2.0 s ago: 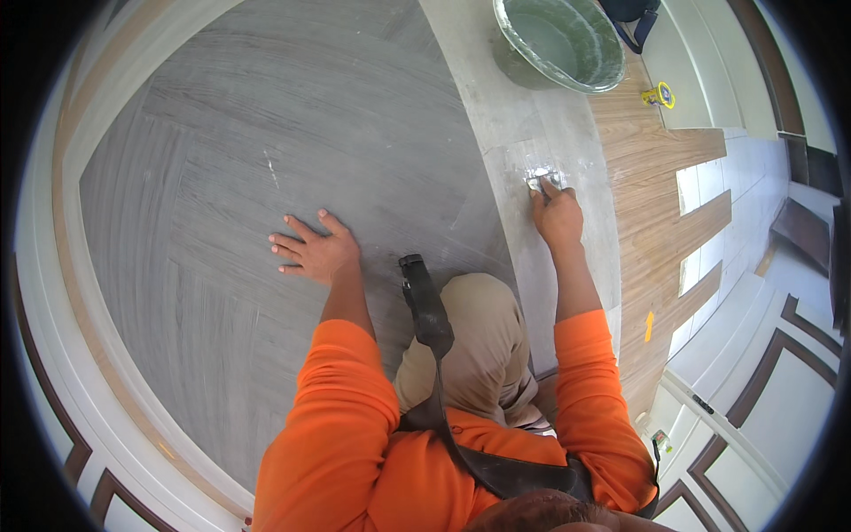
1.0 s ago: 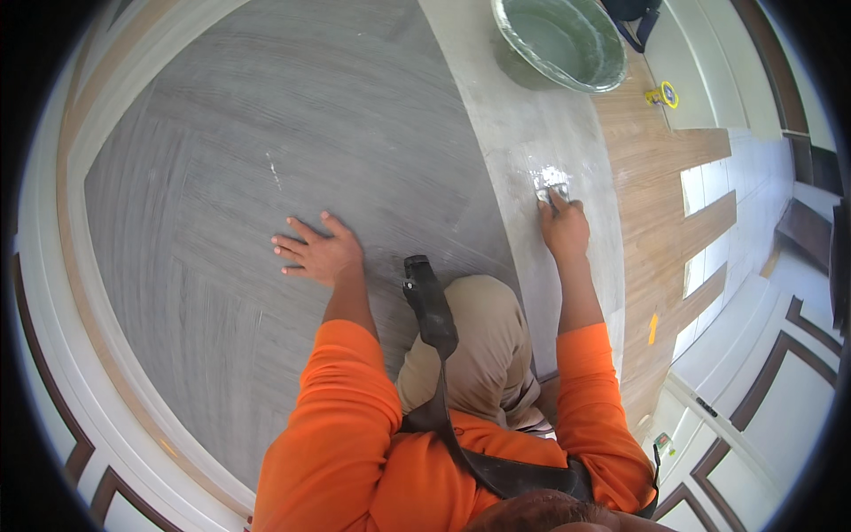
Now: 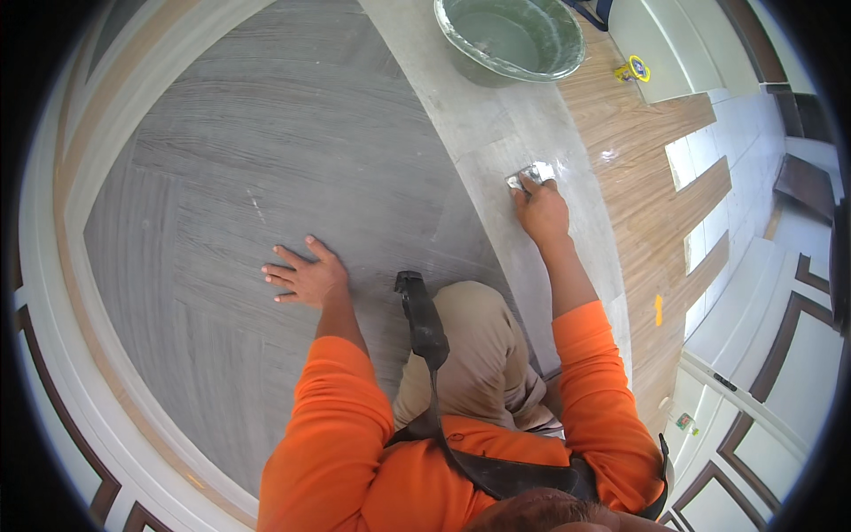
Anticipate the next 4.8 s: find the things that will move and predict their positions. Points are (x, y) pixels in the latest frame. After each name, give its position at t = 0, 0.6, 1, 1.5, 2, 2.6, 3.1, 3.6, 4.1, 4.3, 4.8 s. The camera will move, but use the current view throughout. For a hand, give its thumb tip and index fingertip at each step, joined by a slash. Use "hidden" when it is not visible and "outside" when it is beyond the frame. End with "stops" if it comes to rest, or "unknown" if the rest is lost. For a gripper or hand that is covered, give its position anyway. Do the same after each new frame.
metal scraper with wooden handle: (529, 188) (535, 198) (531, 190) (528, 180) (524, 173) (529, 182) (522, 173) (526, 186) (528, 186) (521, 171) (524, 178)
right hand: (517, 194)/(522, 180) (521, 201)/(527, 188) (517, 192)/(524, 177) (512, 184)/(519, 170) (512, 181)/(519, 167) (514, 187)/(520, 172) (510, 180)/(517, 166) (513, 189)/(519, 175) (514, 189)/(519, 174) (508, 177)/(513, 164) (510, 182)/(516, 169)

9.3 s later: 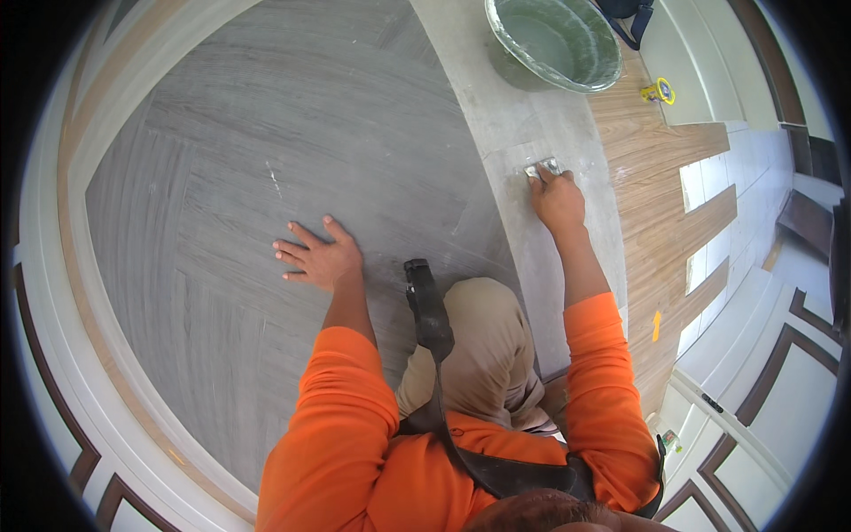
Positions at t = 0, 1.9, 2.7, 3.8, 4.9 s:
metal scraper with wooden handle: (547, 178) (544, 176) (548, 178) (537, 174) (528, 172)
right hand: (534, 181)/(540, 168) (531, 181)/(536, 168) (536, 183)/(543, 169) (524, 176)/(530, 163) (515, 176)/(520, 164)

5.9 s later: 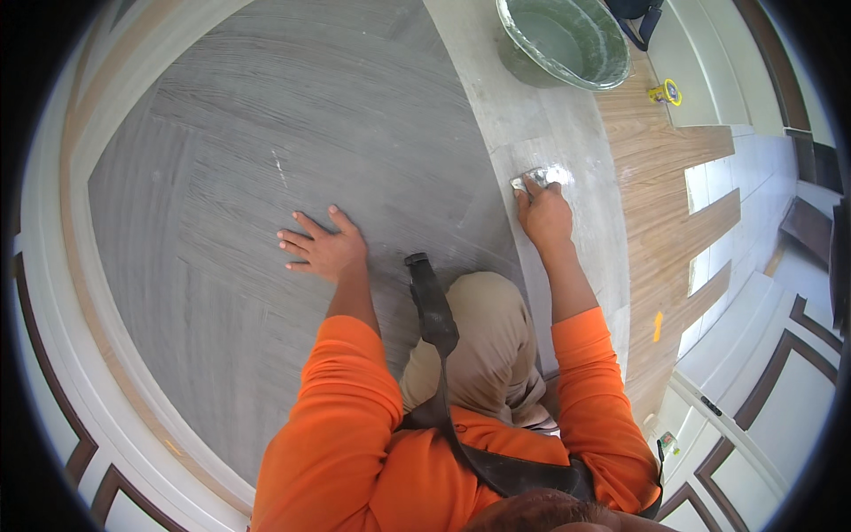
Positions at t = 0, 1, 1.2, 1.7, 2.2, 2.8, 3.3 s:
metal scraper with wooden handle: (533, 189) (546, 235) (544, 215) (535, 199) (535, 198) (539, 186) (582, 233)
right hand: (520, 195)/(527, 181) (533, 237)/(539, 223) (531, 219)/(538, 205) (521, 203)/(528, 190) (523, 200)/(531, 189) (528, 187)/(536, 176) (592, 162)/(598, 158)

